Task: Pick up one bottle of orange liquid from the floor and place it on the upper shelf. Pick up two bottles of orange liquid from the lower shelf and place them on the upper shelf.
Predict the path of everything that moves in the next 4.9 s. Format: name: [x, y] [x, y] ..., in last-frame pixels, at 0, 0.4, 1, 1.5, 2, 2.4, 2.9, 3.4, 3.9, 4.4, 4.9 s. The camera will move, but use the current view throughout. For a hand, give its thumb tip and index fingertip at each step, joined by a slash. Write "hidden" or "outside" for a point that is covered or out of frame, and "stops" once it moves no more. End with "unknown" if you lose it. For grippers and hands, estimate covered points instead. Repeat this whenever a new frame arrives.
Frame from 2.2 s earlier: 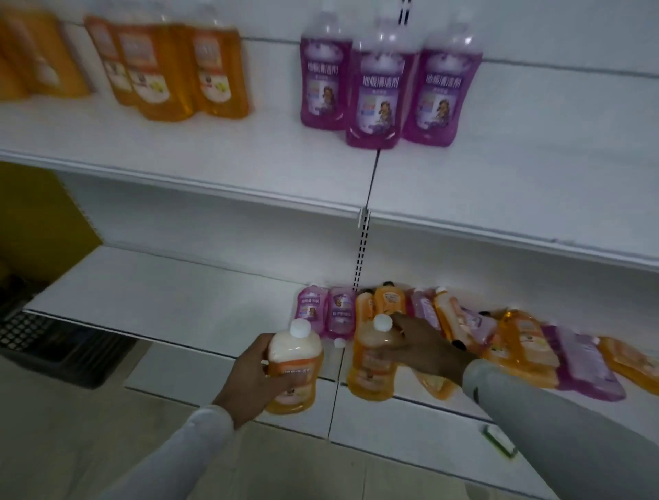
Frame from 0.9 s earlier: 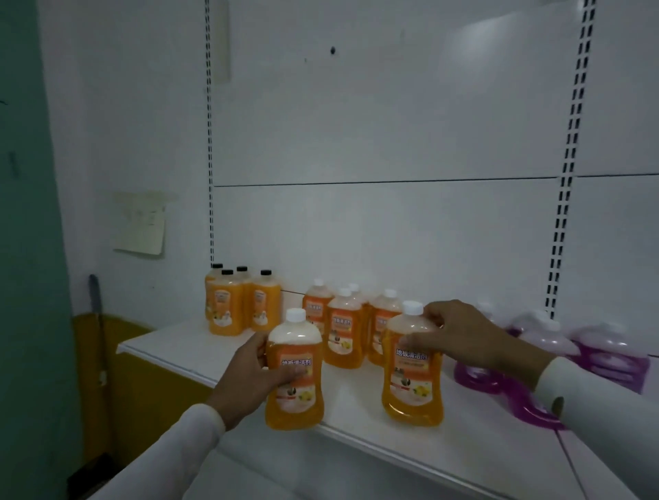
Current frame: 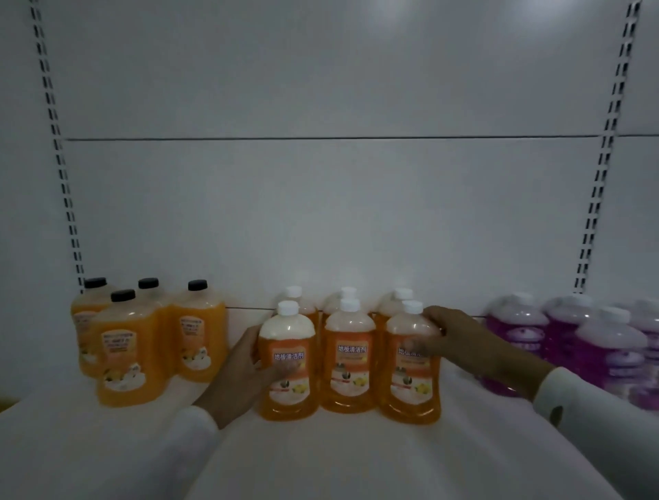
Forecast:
left hand: [299, 363]/[283, 328] [291, 377]/[281, 346] outside/[528, 471] outside outside outside outside outside outside outside outside
right hand: [405, 342]/[406, 326] [406, 358]/[430, 316] outside/[635, 441] outside outside outside outside outside outside outside outside

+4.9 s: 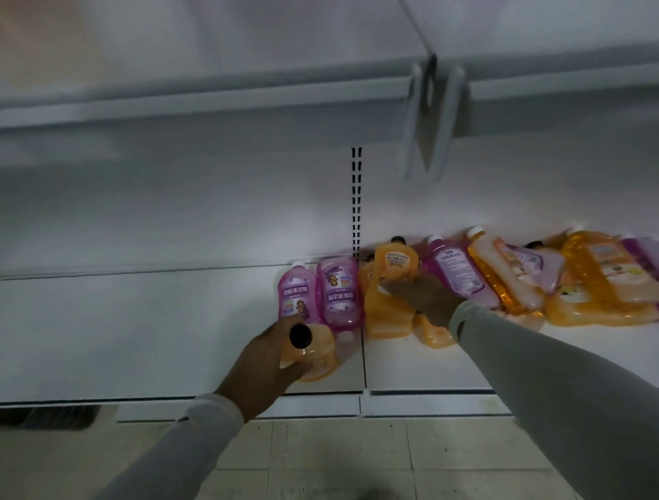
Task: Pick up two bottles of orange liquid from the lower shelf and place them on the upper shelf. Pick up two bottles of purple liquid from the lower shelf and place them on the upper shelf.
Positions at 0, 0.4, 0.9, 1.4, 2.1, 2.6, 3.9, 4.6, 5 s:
orange liquid bottle with black cap: [309, 350] [310, 351] [322, 373] hidden hidden hidden outside hidden hidden
orange liquid bottle with black cap: [394, 278] [395, 294] [425, 328] hidden hidden hidden outside outside hidden
left hand: [317, 361]/[308, 323] [314, 365]/[308, 325] [338, 394]/[322, 334] unknown
right hand: [376, 282]/[391, 279] [379, 308]/[390, 279] [417, 388]/[427, 294] unknown

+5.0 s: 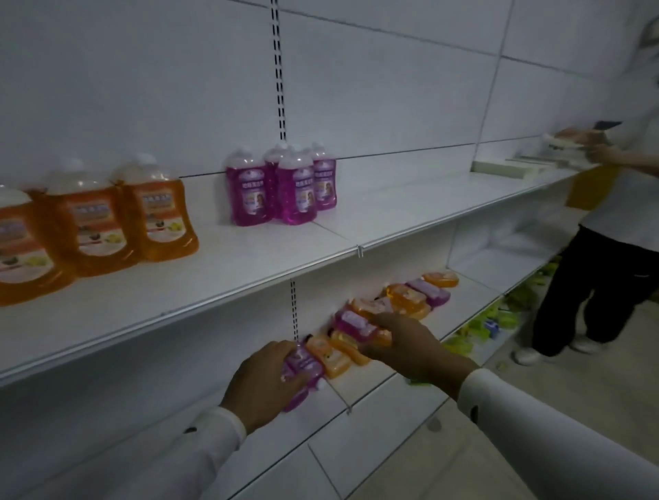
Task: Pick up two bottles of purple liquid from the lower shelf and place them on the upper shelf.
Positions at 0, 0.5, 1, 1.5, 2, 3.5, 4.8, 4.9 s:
purple liquid bottle: [292, 387] [292, 387] [292, 387] [283, 381] [259, 422] [249, 433] [354, 226] [332, 205]
purple liquid bottle: [307, 364] [307, 364] [307, 364] [305, 365] [297, 391] [289, 406] [392, 217] [381, 198]
left hand: [313, 374]/[302, 354] [303, 359]/[294, 355] [307, 372]/[293, 376] [299, 381]/[282, 386] [273, 425]/[259, 430] [262, 423]/[252, 429] [364, 231]/[328, 200] [341, 210]/[307, 180]
right hand: [359, 343]/[362, 322] [329, 353]/[333, 341] [326, 368]/[330, 364] [316, 380]/[321, 383] [323, 392]/[328, 396] [281, 397]/[294, 389] [408, 214]/[389, 180] [394, 196]/[381, 164]

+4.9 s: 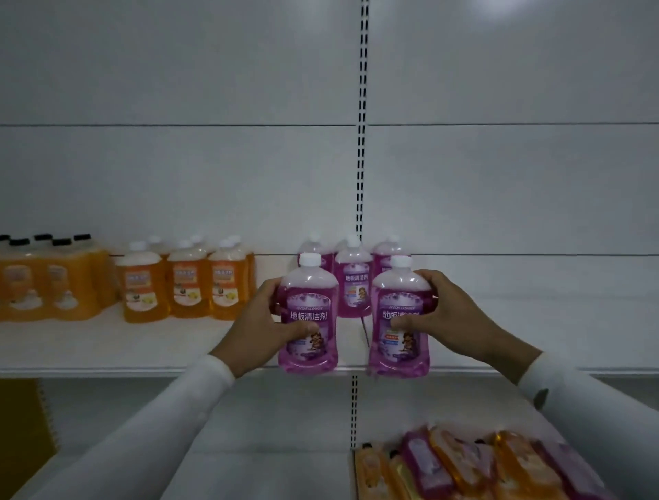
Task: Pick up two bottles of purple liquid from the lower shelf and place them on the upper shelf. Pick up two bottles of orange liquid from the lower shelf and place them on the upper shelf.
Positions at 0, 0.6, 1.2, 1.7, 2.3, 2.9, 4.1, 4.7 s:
purple liquid bottle: [308, 315] [307, 285] [312, 280] stops
purple liquid bottle: [399, 319] [398, 286] [395, 279] stops
left hand: [316, 324]/[299, 284] [313, 285]/[299, 261] [320, 283]/[305, 260] [339, 314]/[329, 296] [581, 454]/[556, 408] outside [579, 481]/[553, 469] [549, 464]/[525, 453]
right hand: [393, 323]/[404, 279] [389, 288]/[406, 260] [390, 283]/[400, 257] [408, 295]/[426, 274] [624, 411]/[641, 384] outside [648, 487]/[637, 479] [631, 454]/[631, 461]

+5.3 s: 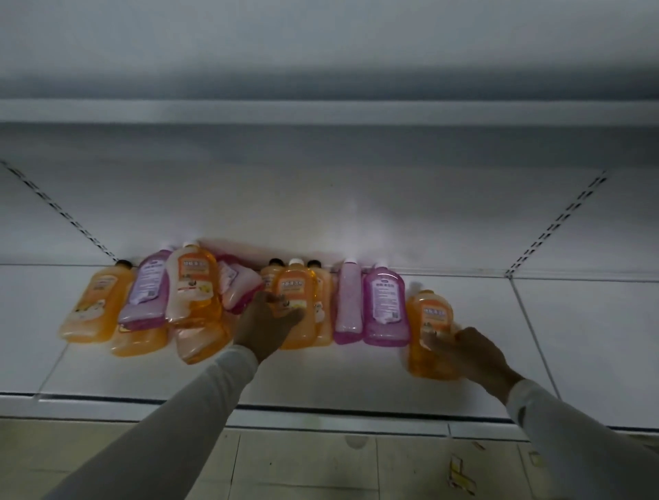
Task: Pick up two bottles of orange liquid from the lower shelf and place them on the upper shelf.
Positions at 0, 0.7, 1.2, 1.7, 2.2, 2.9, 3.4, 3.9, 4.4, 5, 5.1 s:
orange liquid bottle with white cap: [295, 303] [304, 310] [321, 345] outside hidden hidden hidden hidden outside outside outside
orange liquid bottle with white cap: [431, 333] [432, 351] [434, 344] outside hidden hidden hidden outside outside outside outside
left hand: [303, 312]/[281, 289] [318, 306]/[304, 289] [336, 376]/[315, 325] outside unknown
right hand: [419, 336]/[440, 341] [420, 343]/[427, 344] [416, 365]/[442, 318] outside/[590, 460] unknown

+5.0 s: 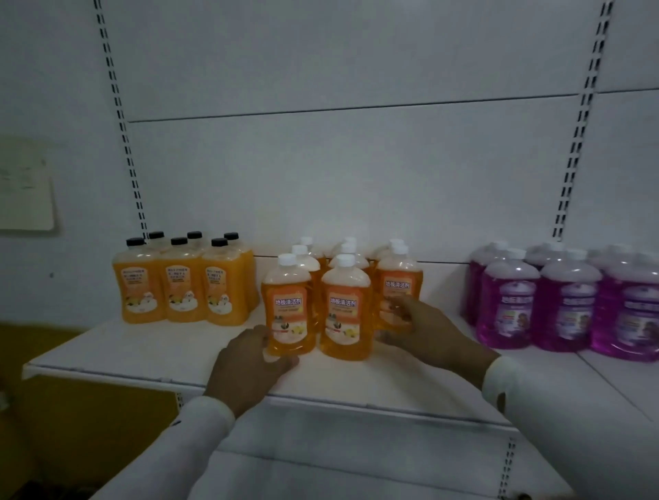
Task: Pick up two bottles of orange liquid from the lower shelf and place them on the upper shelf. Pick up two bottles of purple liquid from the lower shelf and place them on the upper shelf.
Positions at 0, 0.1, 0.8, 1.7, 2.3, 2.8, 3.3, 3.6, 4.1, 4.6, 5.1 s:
left hand: [300, 352]/[278, 334] [326, 355]/[299, 334] outside outside outside outside outside outside outside outside outside
right hand: [371, 330]/[378, 298] [400, 334]/[404, 303] outside outside outside outside outside outside outside outside outside

